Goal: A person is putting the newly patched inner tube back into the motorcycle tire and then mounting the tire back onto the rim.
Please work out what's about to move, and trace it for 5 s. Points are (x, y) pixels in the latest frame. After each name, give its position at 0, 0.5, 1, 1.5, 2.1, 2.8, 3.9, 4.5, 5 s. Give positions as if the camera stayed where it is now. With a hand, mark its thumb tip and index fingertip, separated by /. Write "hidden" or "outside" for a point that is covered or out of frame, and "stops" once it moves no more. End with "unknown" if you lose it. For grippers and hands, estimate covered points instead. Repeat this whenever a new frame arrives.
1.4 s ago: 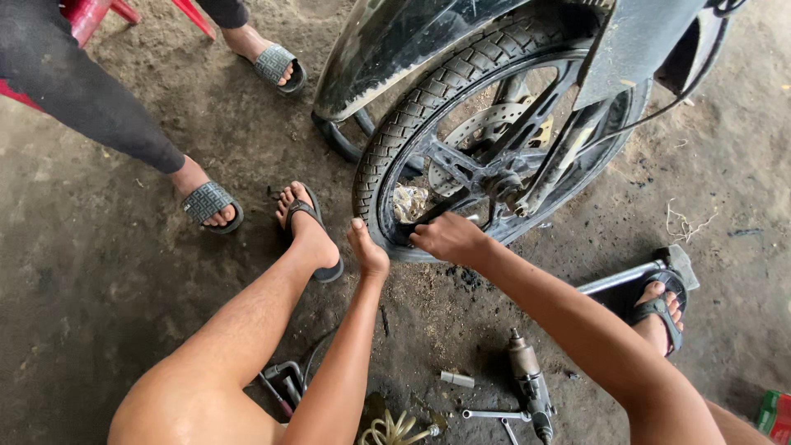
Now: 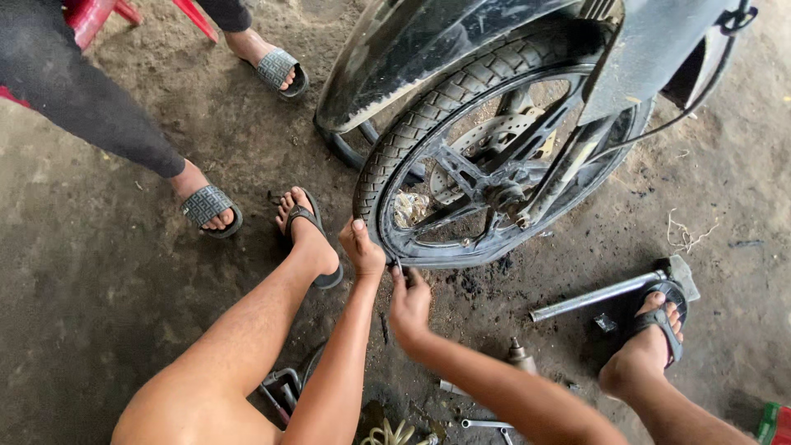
motorcycle front wheel with black tire: (497, 148) (498, 158) (498, 151) (497, 152) (500, 166) (489, 166) (507, 162) stops
metal tire lever: (399, 277) (392, 311) (403, 278) (431, 279) (399, 224) (406, 246) (419, 189) (417, 230) (418, 233)
left hand: (352, 221)/(374, 223) (296, 210)/(294, 200) (350, 206)/(366, 226) (347, 216)/(365, 231) (341, 172)/(366, 197) (336, 199)/(355, 192) (415, 179)/(373, 176) (364, 153)/(373, 180) (346, 184)/(364, 189)
right hand: (402, 272)/(393, 278) (402, 272)/(398, 289) (393, 276)/(391, 292) (429, 294)/(431, 290) (386, 220)/(395, 221) (396, 252)/(410, 258) (406, 199)/(410, 187) (403, 238)/(413, 230) (408, 239)/(413, 226)

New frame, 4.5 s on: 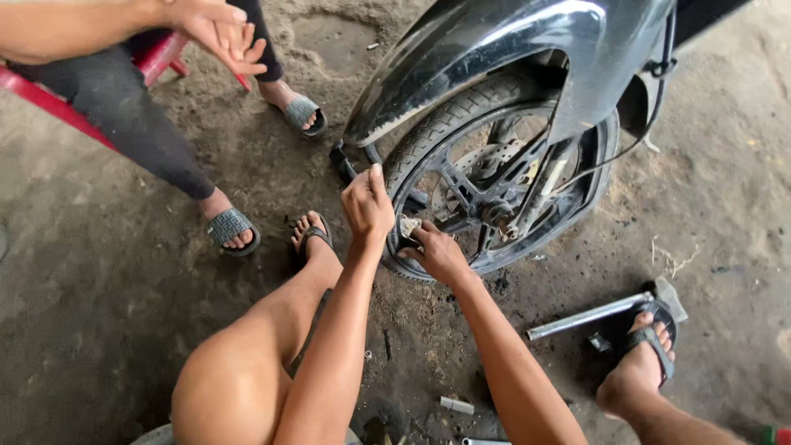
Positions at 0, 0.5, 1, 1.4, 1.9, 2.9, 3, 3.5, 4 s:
metal tire lever: (417, 242) (418, 246) (417, 203) hidden hidden (444, 289) (447, 275) (415, 253) (407, 245)
left hand: (375, 165)/(380, 191) (358, 193)/(372, 201) (414, 120)/(399, 126) (468, 96)/(440, 69) (523, 76)/(489, 107) (393, 218)/(367, 202) (393, 228)/(369, 213) (389, 209)/(379, 205) (385, 212)/(382, 207)
right hand: (404, 249)/(413, 242) (409, 250)/(413, 239) (415, 206)/(409, 201) (403, 220)/(409, 188) (416, 221)/(414, 192) (451, 300)/(443, 300) (448, 292)/(439, 282) (414, 258)/(414, 257) (406, 260)/(412, 259)

